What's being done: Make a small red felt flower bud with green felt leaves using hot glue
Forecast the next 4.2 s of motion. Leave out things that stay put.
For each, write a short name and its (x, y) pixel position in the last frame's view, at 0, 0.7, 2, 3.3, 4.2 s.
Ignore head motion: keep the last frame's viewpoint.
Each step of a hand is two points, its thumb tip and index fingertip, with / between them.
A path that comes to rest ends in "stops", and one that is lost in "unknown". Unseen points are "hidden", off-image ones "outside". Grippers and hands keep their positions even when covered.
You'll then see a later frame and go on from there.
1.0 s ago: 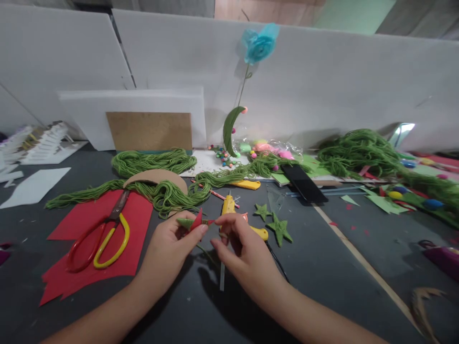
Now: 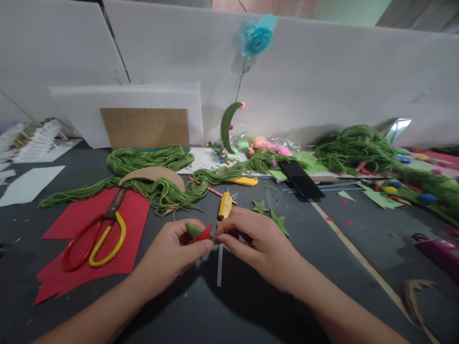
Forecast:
red star partly wrapped in green yarn: (203, 234) (206, 239) (203, 238) (209, 249) (204, 246)
left hand: (215, 240)/(204, 248) (217, 246)/(213, 257) (210, 244)/(200, 252) (214, 251)/(216, 256) (214, 236)/(213, 234)
right hand: (222, 235)/(220, 241) (218, 239)/(223, 242) (223, 239)/(223, 246) (220, 243)/(224, 248) (218, 242)/(215, 253)

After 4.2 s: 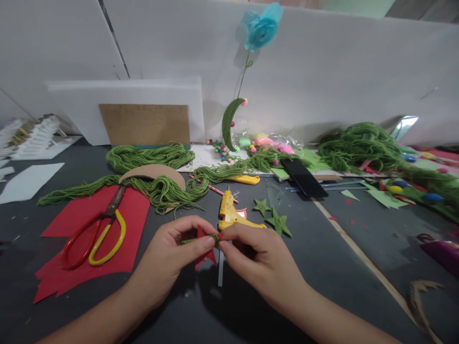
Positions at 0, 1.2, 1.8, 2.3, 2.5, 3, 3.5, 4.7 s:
red star partly wrapped in green yarn: (205, 247) (204, 243) (201, 241) (202, 239) (201, 237) (195, 238) (204, 254) (196, 239)
left hand: (216, 236)/(214, 235) (214, 232)/(211, 233) (211, 240)/(210, 240) (215, 240)/(211, 238) (215, 233)/(209, 233) (213, 237)/(209, 239) (221, 258)/(219, 261) (214, 237)/(212, 239)
right hand: (221, 243)/(217, 254) (215, 236)/(218, 237) (217, 243)/(216, 249) (215, 242)/(215, 247) (217, 238)/(213, 239) (218, 251)/(220, 255) (223, 252)/(228, 260) (222, 245)/(218, 249)

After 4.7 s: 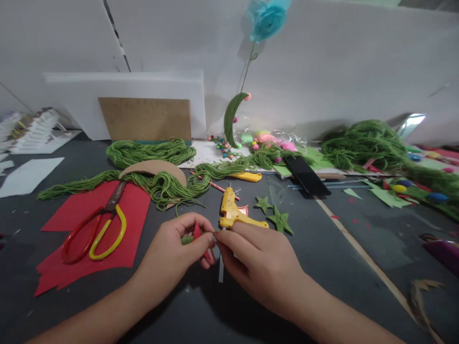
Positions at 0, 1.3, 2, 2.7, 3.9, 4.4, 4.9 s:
red star partly wrapped in green yarn: (197, 235) (200, 237) (198, 233) (187, 221) hidden (196, 259) (211, 222)
yellow hot glue gun: (229, 208) (229, 208) (229, 208) (229, 208) (234, 259) (235, 264) (246, 209)
left hand: (216, 234)/(213, 235) (220, 237)/(217, 236) (217, 230)/(214, 231) (208, 215)/(204, 217) (219, 254)/(227, 256) (216, 245)/(220, 250) (202, 243)/(219, 221)
right hand: (224, 242)/(220, 246) (221, 241)/(226, 254) (220, 236)/(222, 251) (226, 220)/(230, 229) (223, 266)/(223, 260) (225, 253)/(220, 251) (235, 226)/(232, 225)

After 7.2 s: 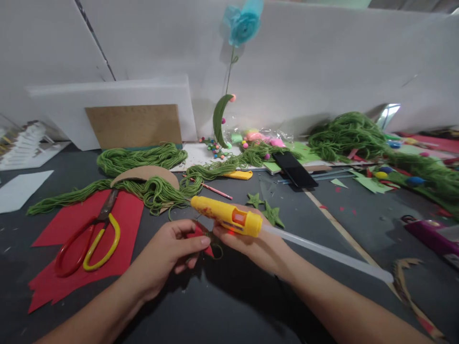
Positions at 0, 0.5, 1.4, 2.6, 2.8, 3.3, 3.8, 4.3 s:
red star partly wrapped in green yarn: (202, 237) (197, 227) (180, 212) (199, 230) (192, 222) (168, 201) stops
yellow hot glue gun: (227, 216) (229, 211) (236, 211) (242, 211) (243, 211) (238, 222) (238, 221) (239, 217)
left hand: (213, 237)/(210, 242) (206, 225)/(201, 221) (192, 214)/(189, 214) (211, 229)/(206, 232) (202, 222)/(199, 224) (181, 202)/(178, 204) stops
right hand: (215, 231)/(213, 229) (210, 223)/(211, 228) (216, 218)/(217, 215) unknown

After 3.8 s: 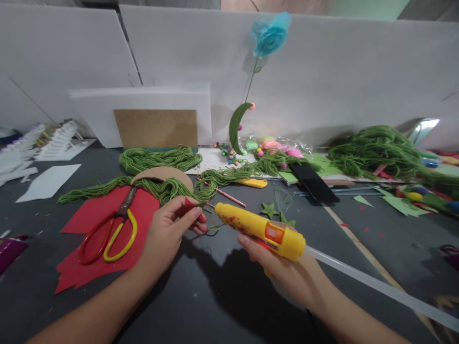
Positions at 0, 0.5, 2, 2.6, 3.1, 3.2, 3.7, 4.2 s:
red star partly wrapped in green yarn: (191, 204) (191, 205) (206, 221) (204, 226) (205, 238) (204, 238) (213, 244) (203, 227)
yellow hot glue gun: (260, 231) (261, 228) (228, 220) stops
left hand: (202, 208)/(200, 210) (203, 209)/(200, 210) (215, 221)/(213, 223) (216, 225)/(212, 230) (221, 248)/(217, 244) (222, 249)/(217, 246) (229, 255)/(223, 257) (217, 228)/(215, 233)
right hand: (239, 235)/(254, 251) (240, 232)/(254, 252) (217, 223)/(220, 225) (217, 233)/(218, 236) (224, 240)/(222, 241) (224, 241)/(224, 242) (222, 242)/(233, 242) (222, 243)/(219, 246)

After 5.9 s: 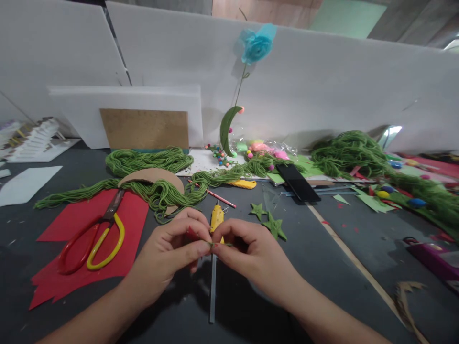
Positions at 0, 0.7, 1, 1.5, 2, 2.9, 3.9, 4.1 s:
red star partly wrapped in green yarn: (196, 237) (188, 236) (191, 243) (186, 234) (194, 234) (193, 231) (201, 244) (199, 239)
left hand: (210, 244)/(209, 247) (207, 236)/(203, 241) (212, 249)/(206, 253) (208, 237)/(200, 240) (210, 236)/(206, 242) (207, 229)/(204, 234) (216, 251)/(214, 257) (212, 244)/(207, 248)
right hand: (213, 244)/(215, 251) (219, 249)/(216, 253) (224, 241)/(223, 249) (217, 246)/(216, 255) (214, 246)/(211, 256) (214, 255)/(207, 240) (214, 247)/(219, 245) (213, 245)/(218, 240)

